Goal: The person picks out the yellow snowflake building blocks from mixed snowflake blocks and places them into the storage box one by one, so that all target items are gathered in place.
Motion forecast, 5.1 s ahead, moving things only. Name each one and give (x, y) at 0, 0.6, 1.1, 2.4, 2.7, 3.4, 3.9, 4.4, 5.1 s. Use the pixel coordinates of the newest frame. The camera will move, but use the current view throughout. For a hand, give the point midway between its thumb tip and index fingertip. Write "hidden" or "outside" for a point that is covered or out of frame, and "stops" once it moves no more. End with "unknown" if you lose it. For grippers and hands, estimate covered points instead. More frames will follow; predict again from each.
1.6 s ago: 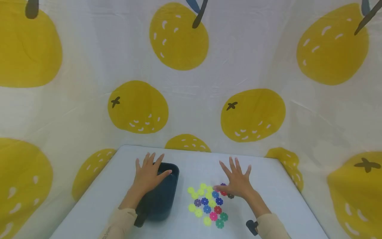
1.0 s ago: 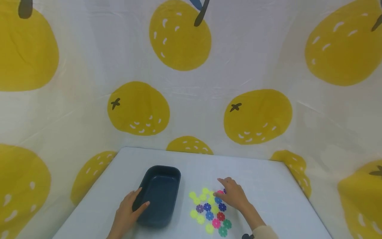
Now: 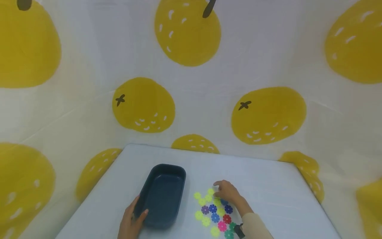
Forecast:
yellow snowflake block: (211, 192) (211, 192) (211, 192) (211, 192) (212, 191) (213, 186) (207, 177) (196, 175) (182, 173)
left hand: (141, 203) (143, 191) stops
right hand: (214, 192) (213, 192) (213, 193) (212, 193) (212, 193) (213, 189) (207, 178) (195, 176) (181, 173)

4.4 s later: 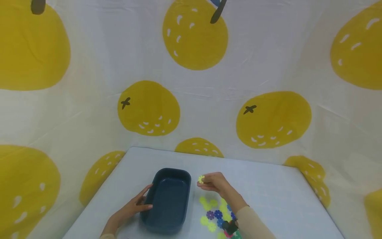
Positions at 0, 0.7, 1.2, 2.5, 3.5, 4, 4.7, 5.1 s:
yellow snowflake block: (201, 179) (187, 177) (181, 180) (167, 177) (164, 182) stops
right hand: (201, 180) (187, 178) (180, 180) (167, 178) (166, 184) (170, 182) (173, 176) (196, 179)

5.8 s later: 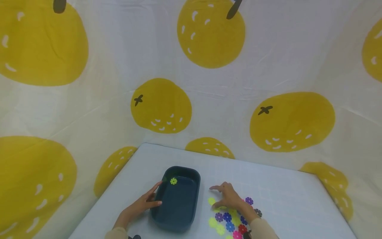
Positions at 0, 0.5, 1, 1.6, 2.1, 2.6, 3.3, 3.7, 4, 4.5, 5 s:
yellow snowflake block: (212, 201) (212, 201) (211, 200) (212, 200) (213, 196) (214, 190) (211, 184) (206, 182) (202, 181) (193, 179) (186, 180)
right hand: (210, 200) (209, 202) (210, 203) (211, 203) (210, 200) (210, 192) (208, 185) (204, 183) (200, 182) (191, 180) (184, 181)

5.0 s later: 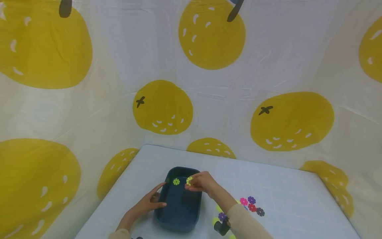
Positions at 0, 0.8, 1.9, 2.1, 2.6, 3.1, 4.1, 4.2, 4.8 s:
yellow snowflake block: (189, 181) (186, 182) (182, 176) (181, 176) (180, 176) (177, 176) (175, 186) stops
right hand: (187, 182) (183, 183) (179, 178) (178, 178) (178, 178) (175, 179) (176, 187) stops

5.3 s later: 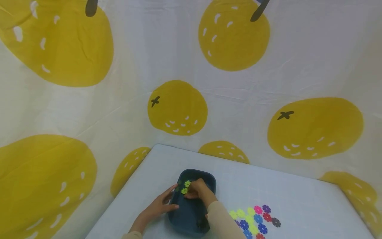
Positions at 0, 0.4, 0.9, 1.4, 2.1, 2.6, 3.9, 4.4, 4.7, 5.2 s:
right hand: (193, 189) (192, 189) (200, 182) (231, 182) (253, 198) (255, 210) (251, 213) stops

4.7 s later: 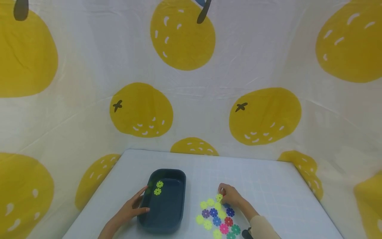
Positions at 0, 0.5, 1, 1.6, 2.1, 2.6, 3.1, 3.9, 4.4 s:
yellow snowflake block: (219, 197) (220, 195) (219, 191) (215, 187) (203, 184) (194, 182) (185, 181) (175, 182) (168, 182)
right hand: (220, 200) (220, 199) (220, 194) (215, 190) (202, 186) (192, 184) (183, 183) (173, 183) (167, 184)

